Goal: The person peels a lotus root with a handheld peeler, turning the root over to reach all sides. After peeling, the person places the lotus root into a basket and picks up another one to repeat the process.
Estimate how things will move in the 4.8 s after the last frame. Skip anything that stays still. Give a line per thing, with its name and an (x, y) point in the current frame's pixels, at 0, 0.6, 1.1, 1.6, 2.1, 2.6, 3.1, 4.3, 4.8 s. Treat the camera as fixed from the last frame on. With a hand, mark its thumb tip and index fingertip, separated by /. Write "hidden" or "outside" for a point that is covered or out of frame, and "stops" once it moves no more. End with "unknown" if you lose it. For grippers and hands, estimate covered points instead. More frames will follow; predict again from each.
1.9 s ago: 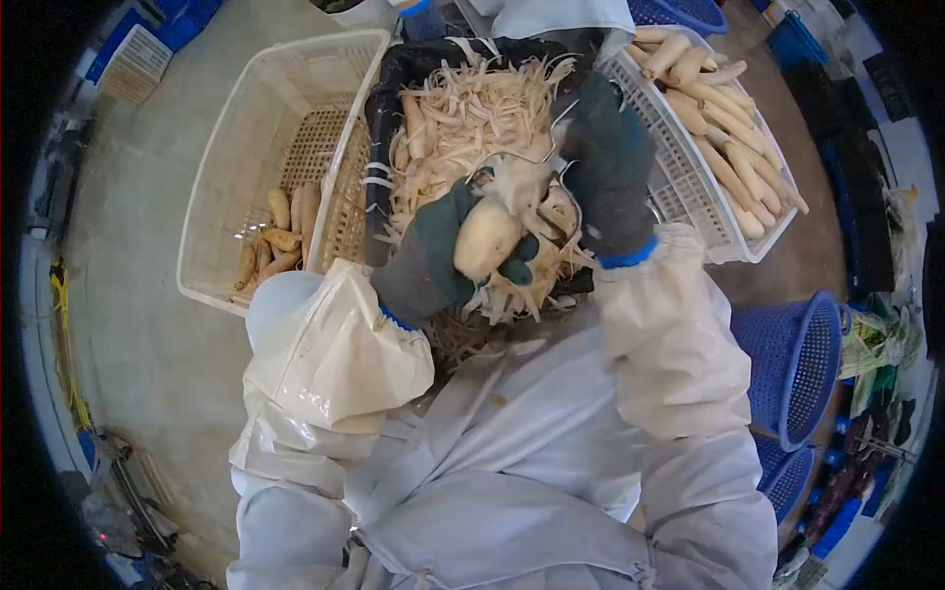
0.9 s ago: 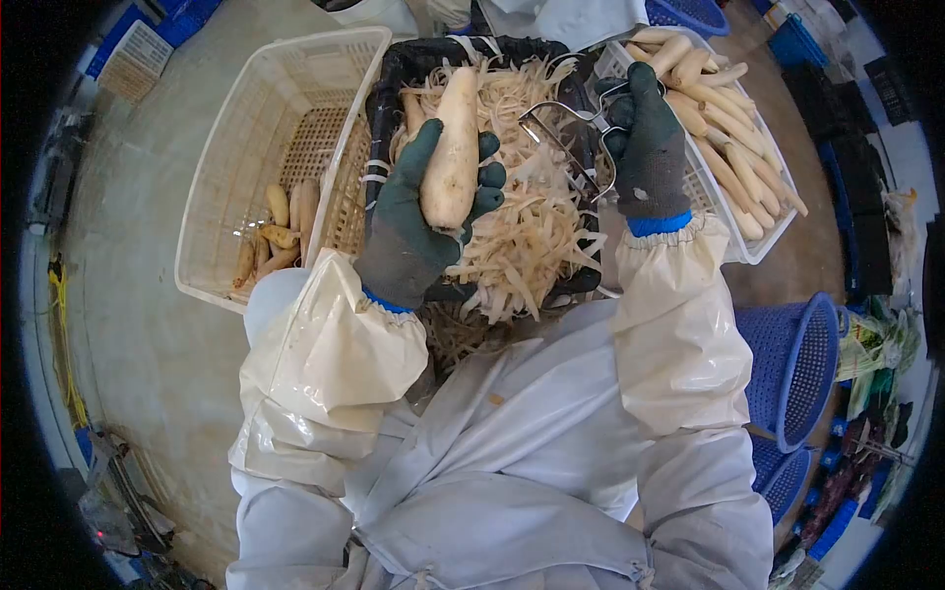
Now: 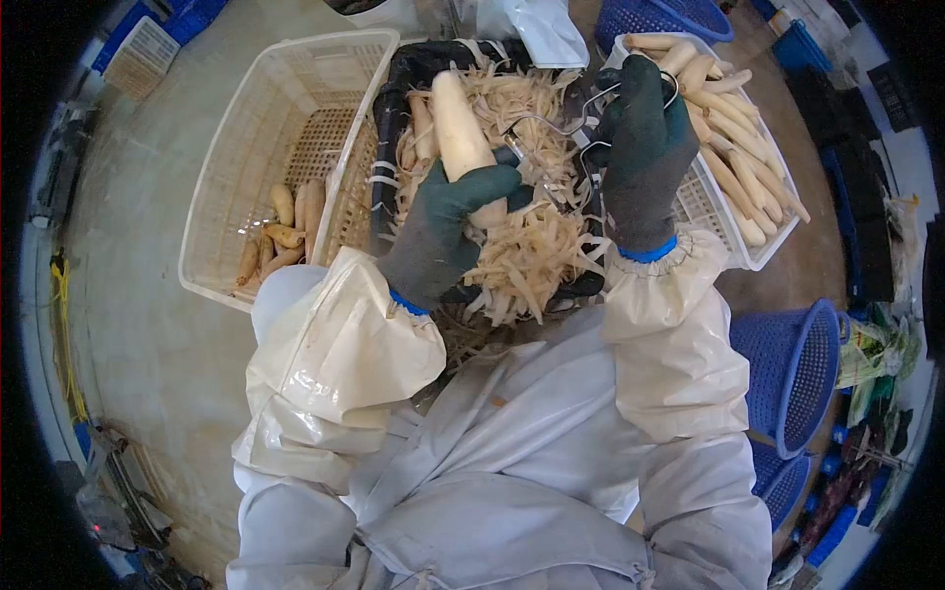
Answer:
metal Y-shaped peeler: (561, 140) (586, 138) (570, 133) (538, 173) (618, 142) (541, 190) (615, 139) (593, 149) (583, 143)
pale tapered lotus root: (464, 145) (469, 147) (505, 153) (518, 170) (516, 182) (516, 187) (502, 185) hidden (475, 192)
left hand: (502, 212)/(508, 163) (510, 211)/(512, 180) (530, 223)/(545, 195) (516, 223)/(505, 165) (482, 162)/(524, 156) (491, 190)/(515, 174) (510, 200)/(530, 181) (500, 192)/(496, 172) (508, 176)/(504, 158)
right hand: (643, 72)/(615, 81) (663, 74)/(642, 69) (662, 71)/(626, 79) (623, 88)/(593, 91) (671, 94)/(669, 87) (581, 115)/(584, 101) (664, 102)/(671, 84) (632, 87)/(629, 94) (642, 84)/(624, 97)

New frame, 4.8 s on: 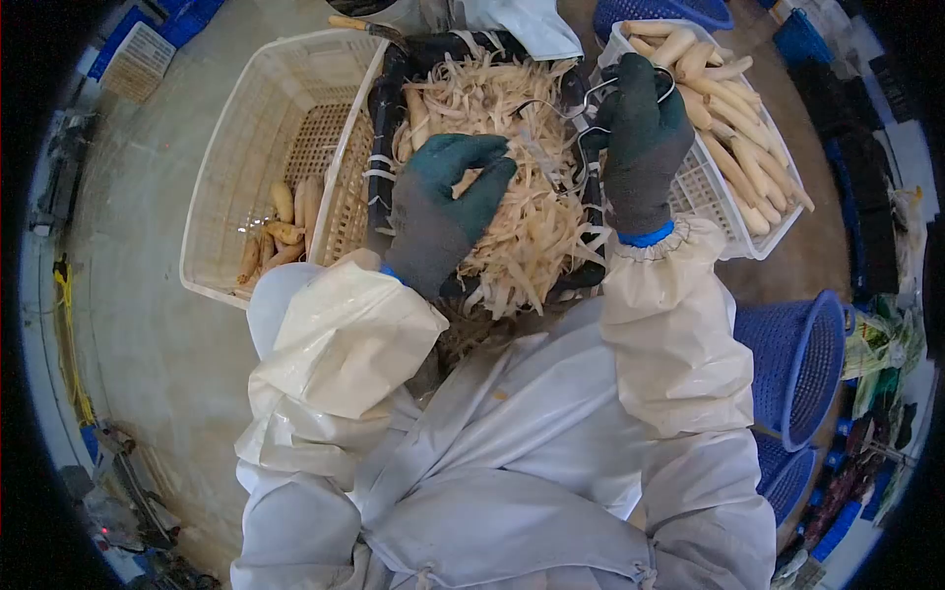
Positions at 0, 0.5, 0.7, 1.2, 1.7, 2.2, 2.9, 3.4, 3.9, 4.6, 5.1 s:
metal Y-shaped peeler: (576, 130) (568, 131) (560, 138) (579, 127) (531, 170) (581, 135) (608, 127) (596, 132) (611, 124) (575, 115) (554, 122)
pale tapered lotus root: (467, 183) (467, 183) (481, 212) (475, 156) (506, 190) (506, 185) (506, 190) (496, 190) (494, 184) (456, 157) (459, 152)
left hand: (500, 165)/(496, 147) (451, 156)/(447, 158) (475, 235)/(452, 219) (458, 143)/(489, 149) (507, 195)/(514, 183) (478, 155)/(520, 166) (477, 155)/(527, 175) (475, 167)/(520, 169) (474, 155)/(523, 171) (473, 154)/(491, 150) (453, 119)/(489, 134)
right hand: (635, 67)/(617, 82) (631, 67)/(619, 74) (638, 72)/(615, 82) (635, 84)/(609, 88) (586, 83)/(579, 87) (626, 82)/(631, 59) (640, 81)/(655, 77) (625, 100)/(650, 61) (647, 87)/(669, 68) (656, 60)/(620, 74) (650, 57)/(611, 71)

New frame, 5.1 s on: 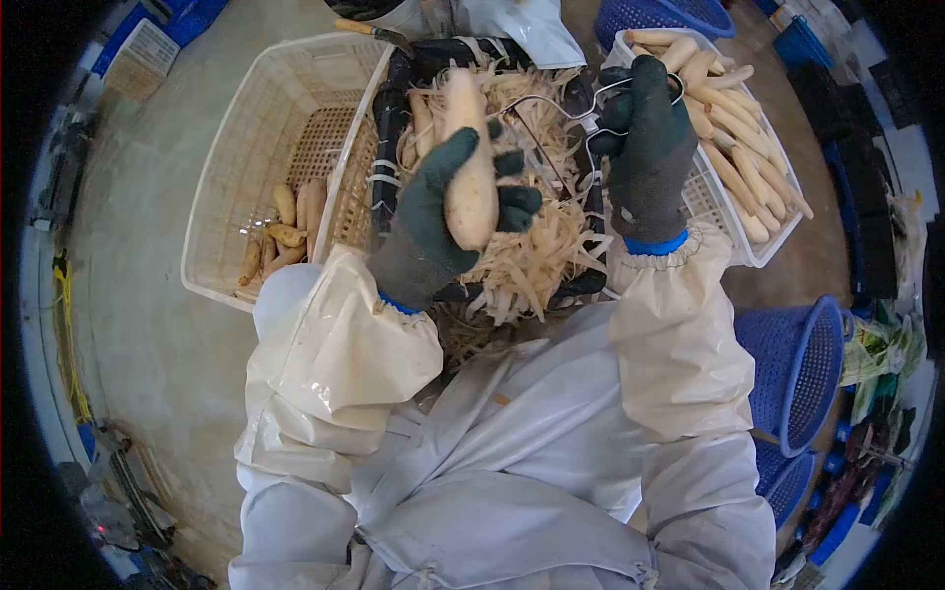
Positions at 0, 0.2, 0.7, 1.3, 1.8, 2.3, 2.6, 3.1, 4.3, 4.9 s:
metal Y-shaped peeler: (561, 133) (592, 127) (608, 134) (627, 135) (591, 134) (553, 136) (600, 117) (623, 132) (603, 150) (615, 136)
pale tapered lotus root: (470, 162) (491, 178) (536, 233) (520, 203) (506, 159) (549, 208) (533, 201) (531, 212) (535, 206) (532, 199)
left hand: (462, 128)/(496, 143) (461, 145)/(512, 170) (550, 260)/(552, 248) (511, 185)/(525, 200) (533, 190)/(494, 131) (542, 248)/(551, 201) (553, 241)/(543, 204) (542, 247)/(545, 235) (540, 246)/(523, 194) (539, 252)/(517, 202)
right hand: (657, 70)/(618, 83) (634, 72)/(646, 75) (652, 94)/(671, 85) (709, 90)/(676, 94) (561, 124)/(530, 141) (613, 84)/(591, 100) (663, 64)/(636, 85) (648, 98)/(662, 88) (621, 107)/(645, 79) (645, 106)/(666, 89)

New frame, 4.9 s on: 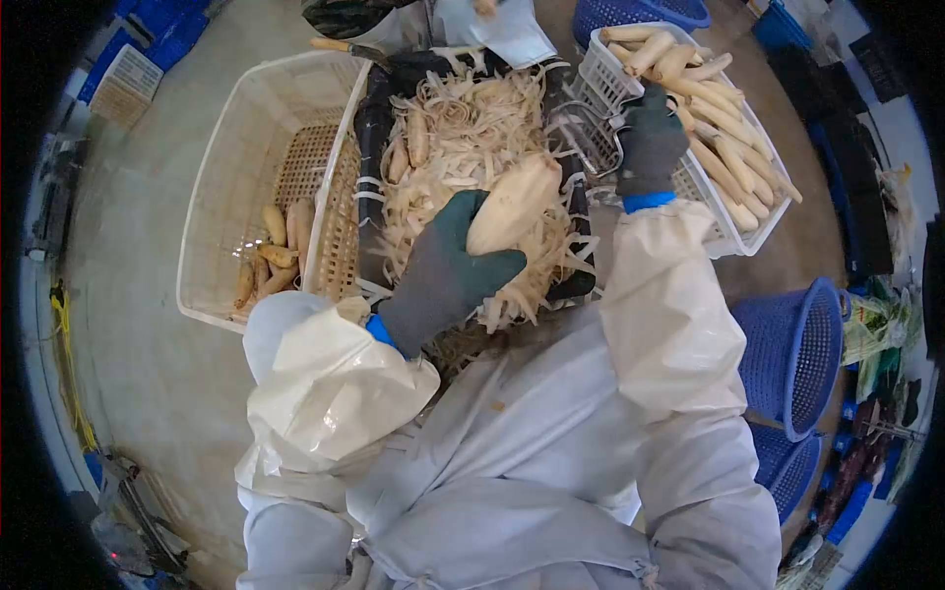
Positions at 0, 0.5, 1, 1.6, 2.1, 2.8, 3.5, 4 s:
metal Y-shaped peeler: (594, 136) (552, 153) (588, 141) (531, 154) (594, 130) (600, 141) (581, 144) (700, 107)
pale tapered lotus root: (511, 206) (516, 210) (507, 207) (510, 203) (500, 216) (471, 181) (584, 100) hidden
left hand: (521, 258)/(497, 210) (526, 252)/(495, 193) (491, 239)/(479, 201) (515, 246)/(483, 195) (501, 233)/(512, 241) (490, 195)/(491, 190) (482, 200)/(463, 161) (496, 245)/(486, 204)
right hand: (621, 104)/(641, 84) (578, 93)/(593, 82) (610, 96)/(626, 88) (588, 101)/(588, 95) (617, 99)/(625, 81) (625, 105)/(628, 79) (612, 88)/(602, 101) (745, 107)/(728, 107)

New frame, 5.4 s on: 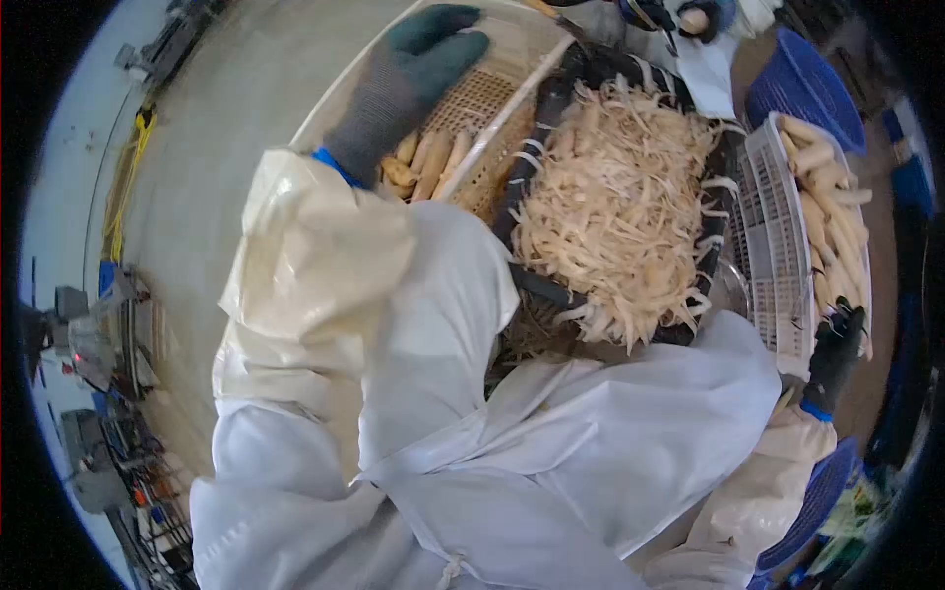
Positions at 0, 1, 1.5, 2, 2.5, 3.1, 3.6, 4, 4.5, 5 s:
metal Y-shaped peeler: (821, 313) (710, 224) (707, 231) (711, 234) (696, 237) (692, 240) (706, 241) (687, 242) (685, 248) (662, 228)
orange-tan lotus root: hidden hidden (457, 132) (625, 149) (617, 208) stops
slender beige lotus root: hidden hidden hidden hidden hidden (461, 158) (630, 139) (677, 202) stops
left hand: (473, 53)/(477, 27) (468, 152)/(472, 142) (445, 139)/(443, 153) (496, 122)/(512, 114) (452, 162)/(454, 156) (464, 167)/(460, 143) (500, 94)/(509, 99) (447, 159)/(450, 156) (478, 252)/(471, 260) (475, 140)/(471, 141)
right hand: (842, 318)/(845, 304) (731, 236)/(736, 184) (728, 233)/(738, 185) (737, 252)/(740, 184) (714, 236)/(730, 190) (717, 232)/(730, 192) (729, 236)/(742, 195) (702, 232)/(729, 193) (708, 224)/(718, 202) (690, 195)/(690, 191)

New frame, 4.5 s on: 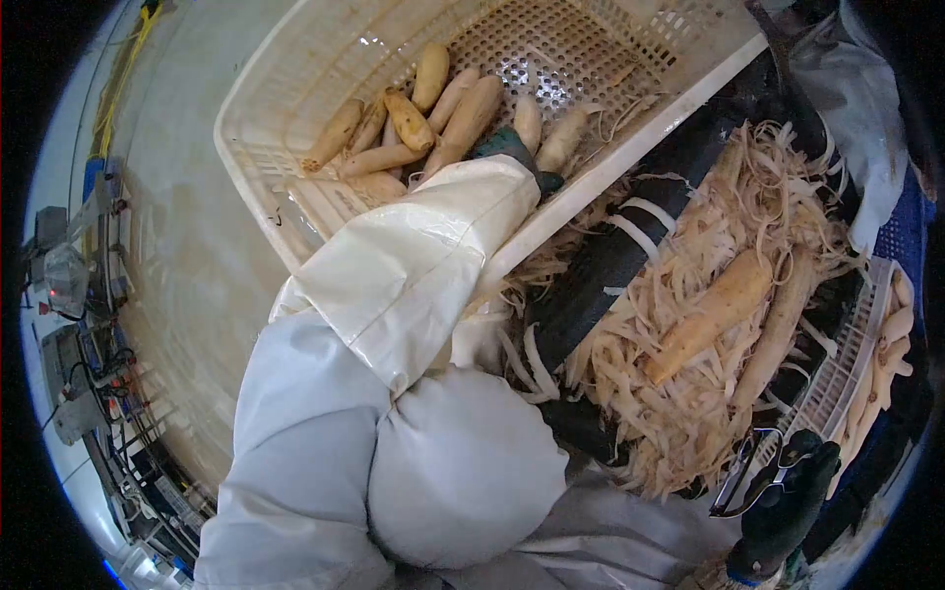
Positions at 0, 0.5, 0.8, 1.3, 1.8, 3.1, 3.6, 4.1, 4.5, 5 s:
metal Y-shaped peeler: (758, 472) (756, 476) (759, 500) (757, 503) (750, 485) outside (789, 516) (815, 537) (816, 545) (772, 565)
pair of beige lotus roots, one long and one short: (532, 130) (526, 115) (500, 77) (730, 319) stops
large brown lotus root: (464, 128) (464, 128) (469, 128) (481, 129) (498, 129) hidden (845, 480) (814, 543) outside outside
left hand: (521, 480)/(505, 474) (548, 128)/(537, 121) (558, 51)/(544, 52) (731, 163)/(760, 138) (501, 414)/(502, 392) unknown
right hand: (793, 483)/(818, 435) (806, 474)/(810, 445) (831, 494)/(814, 470) (780, 508)/(829, 480) (781, 495)/(815, 445) unknown

